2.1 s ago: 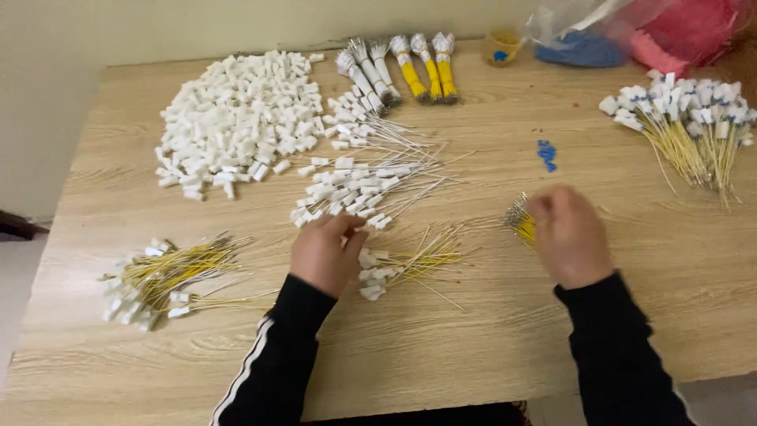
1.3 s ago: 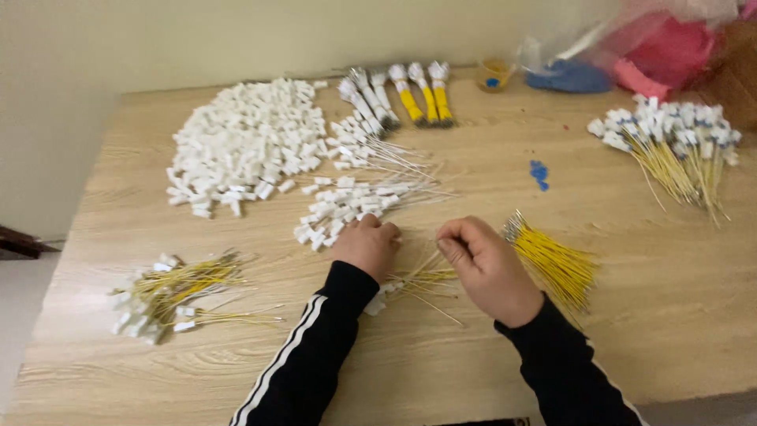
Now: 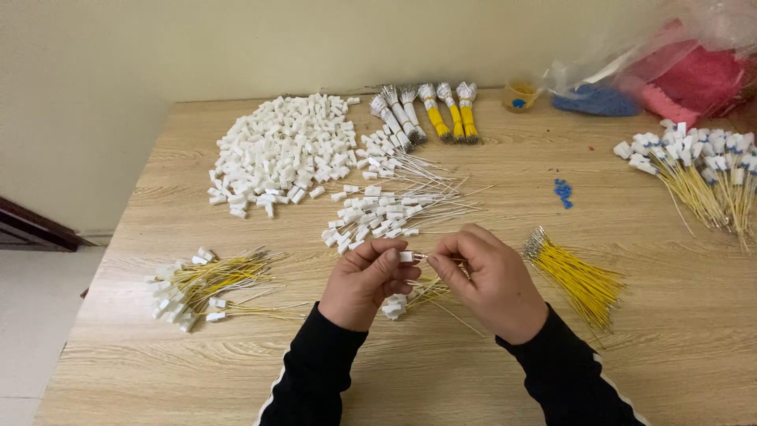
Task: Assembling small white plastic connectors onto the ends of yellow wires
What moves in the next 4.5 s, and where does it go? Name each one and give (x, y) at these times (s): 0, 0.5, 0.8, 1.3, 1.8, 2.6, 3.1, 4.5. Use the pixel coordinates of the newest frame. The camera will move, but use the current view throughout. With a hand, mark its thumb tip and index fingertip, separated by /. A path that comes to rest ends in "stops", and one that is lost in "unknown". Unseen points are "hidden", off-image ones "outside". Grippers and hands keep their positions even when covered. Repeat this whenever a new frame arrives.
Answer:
white plastic connector with white lead: (406, 257) (414, 265) (405, 268) (404, 277) hidden hidden hidden hidden
yellow wire: (455, 260) (426, 264) (425, 266) (414, 275) hidden hidden hidden hidden
white plastic connector with white lead: hidden hidden hidden hidden hidden (400, 220) (408, 241) (414, 263)
yellow wire: hidden hidden hidden hidden hidden (509, 224) (459, 229) (427, 263)
left hand: (396, 252)/(405, 245) (404, 263)/(409, 255) (396, 265)/(401, 258) (397, 275)/(399, 268) (414, 237)/(421, 232) (411, 223)/(410, 214) (411, 245)/(411, 232) (406, 256)/(414, 253)
right hand: (435, 257)/(436, 260) (425, 259)/(428, 265) (421, 265)/(421, 268) (416, 272)/(416, 275) (470, 269)/(468, 262) (516, 225)/(514, 227) (433, 243)/(430, 242) (434, 262)/(433, 262)

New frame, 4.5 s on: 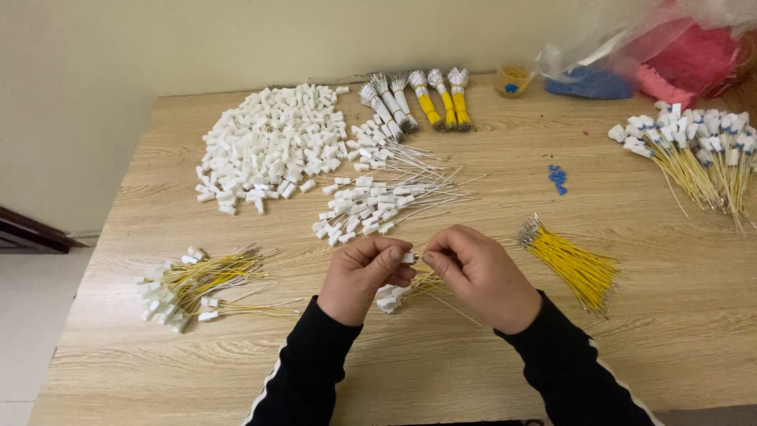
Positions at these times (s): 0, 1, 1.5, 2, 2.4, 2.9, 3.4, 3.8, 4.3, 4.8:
white plastic connector with white lead: hidden hidden hidden hidden (396, 217) (409, 251) (402, 252) (406, 259) (410, 265) (412, 268)
yellow wire: hidden hidden hidden (557, 194) (489, 220) (456, 247) (451, 253) (441, 258) stops
left hand: (400, 250)/(408, 247) (405, 239)/(400, 238) (395, 202)/(402, 194) (401, 183)/(404, 176) (392, 229)/(396, 218) (409, 255)/(410, 252) (401, 255)/(396, 236) (400, 257)/(398, 239) (404, 263)/(401, 246) (409, 269)/(405, 257)
right hand: (428, 256)/(428, 256) (513, 238)/(508, 222) (559, 234)/(557, 238) (563, 197)/(562, 193) (493, 218)/(489, 213) (428, 249)/(424, 242) (432, 250)/(428, 249) (425, 260)/(429, 263) (418, 262)/(422, 267) (421, 264)/(424, 269)

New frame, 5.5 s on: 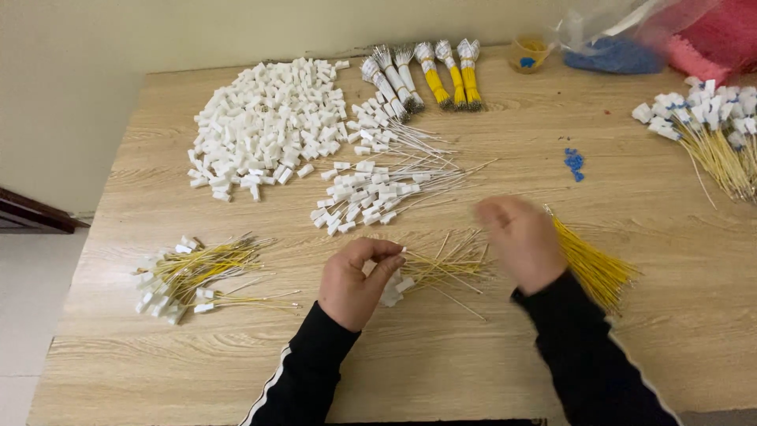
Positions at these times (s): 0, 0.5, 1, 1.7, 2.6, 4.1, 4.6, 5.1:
white plastic connector with white lead: hidden hidden hidden (406, 215) (405, 254) (397, 247) (397, 247) hidden
yellow wire: hidden hidden (504, 185) (440, 246) (440, 254) hidden hidden hidden
yellow wire: hidden hidden hidden hidden hidden hidden (446, 238) (434, 252)
left hand: (405, 256)/(398, 247) (418, 184)/(417, 173) (421, 177)/(421, 173) (397, 212)/(400, 202) (393, 245)/(406, 242) (397, 231)/(393, 227) (384, 212)/(382, 200) (385, 238)/(399, 232)
right hand: (481, 207)/(480, 210) (497, 202)/(509, 208) (510, 183)/(504, 191) (441, 218)/(440, 218) (423, 255)/(426, 254) (497, 191)/(488, 187) (460, 222)/(457, 222) (423, 248)/(423, 247)

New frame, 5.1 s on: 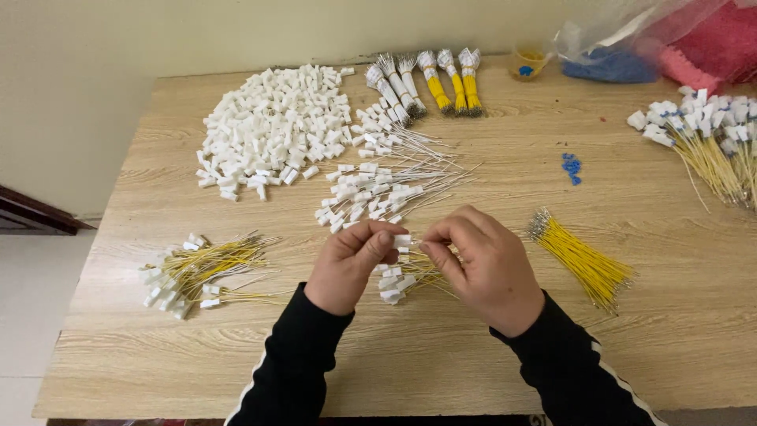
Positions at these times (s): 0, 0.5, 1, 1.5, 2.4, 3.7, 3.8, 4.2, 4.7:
yellow wire: (438, 245) (442, 253) (435, 254) (425, 254) hidden hidden hidden hidden hidden
left hand: (390, 233)/(403, 229) (388, 237)/(404, 242) (391, 238)/(408, 244) (398, 240)/(409, 245) (420, 199)/(417, 193) (410, 254)/(411, 245) (411, 252)/(412, 244) (407, 249)/(412, 247) (405, 246)/(410, 253)
right hand: (427, 241)/(427, 241) (429, 248)/(432, 251) (424, 252)/(421, 256) (426, 251)/(428, 253) (548, 241)/(559, 225) (422, 256)/(420, 260) (422, 255)/(417, 257) (422, 250)/(419, 250) (426, 250)/(424, 250)

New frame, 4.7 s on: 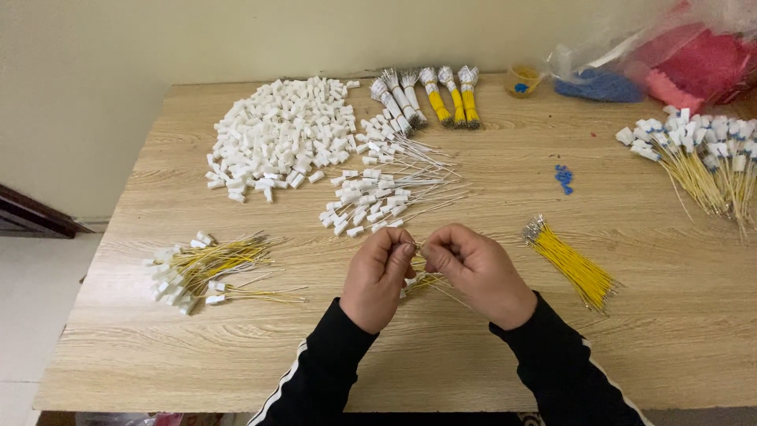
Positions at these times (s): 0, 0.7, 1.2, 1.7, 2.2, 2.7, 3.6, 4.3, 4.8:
yellow wire: (423, 247) (446, 246) (448, 245) (447, 249) (442, 252) (424, 248) hidden hidden hidden
white plastic connector with white lead: hidden hidden hidden hidden hidden hidden (363, 190) (406, 241) (408, 245)
yellow wire: hidden hidden hidden hidden hidden hidden (436, 232) (452, 244) (449, 249)
left hand: (408, 242)/(412, 249) (406, 244)/(408, 241) (399, 242)/(407, 233) (404, 248)/(410, 238) (406, 249)/(413, 242) (405, 245)/(408, 238) (371, 196)/(368, 185) (405, 248)/(408, 231) (405, 250)/(412, 234)
right hand: (428, 245)/(426, 246) (427, 252)/(426, 244) (436, 249)/(436, 243) (431, 250)/(429, 248) (430, 254)/(428, 253) (425, 248)/(425, 253) (438, 233)/(433, 228) (438, 239)/(436, 240) (434, 246)/(434, 248)

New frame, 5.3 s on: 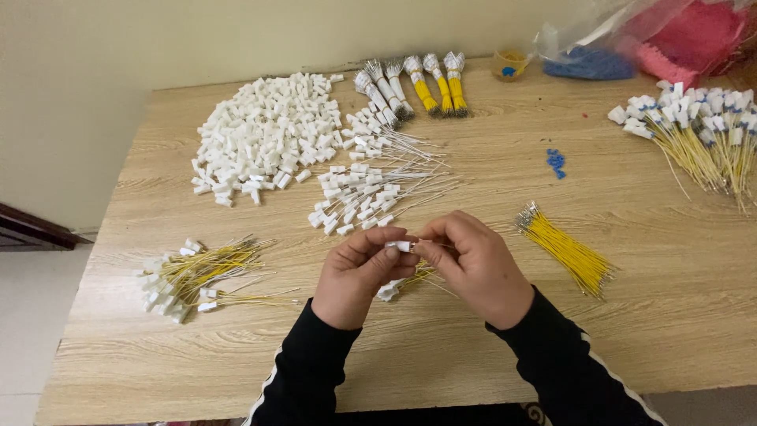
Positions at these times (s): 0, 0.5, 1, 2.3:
yellow wire: (435, 244) (418, 250) hidden hidden
left hand: (394, 250)/(401, 233) (399, 258)/(405, 241) (390, 263)/(401, 252) (387, 200)/(392, 190)
right hand: (419, 242)/(421, 239) (420, 247)/(421, 249) (529, 228)/(544, 215) (531, 189)/(526, 195)

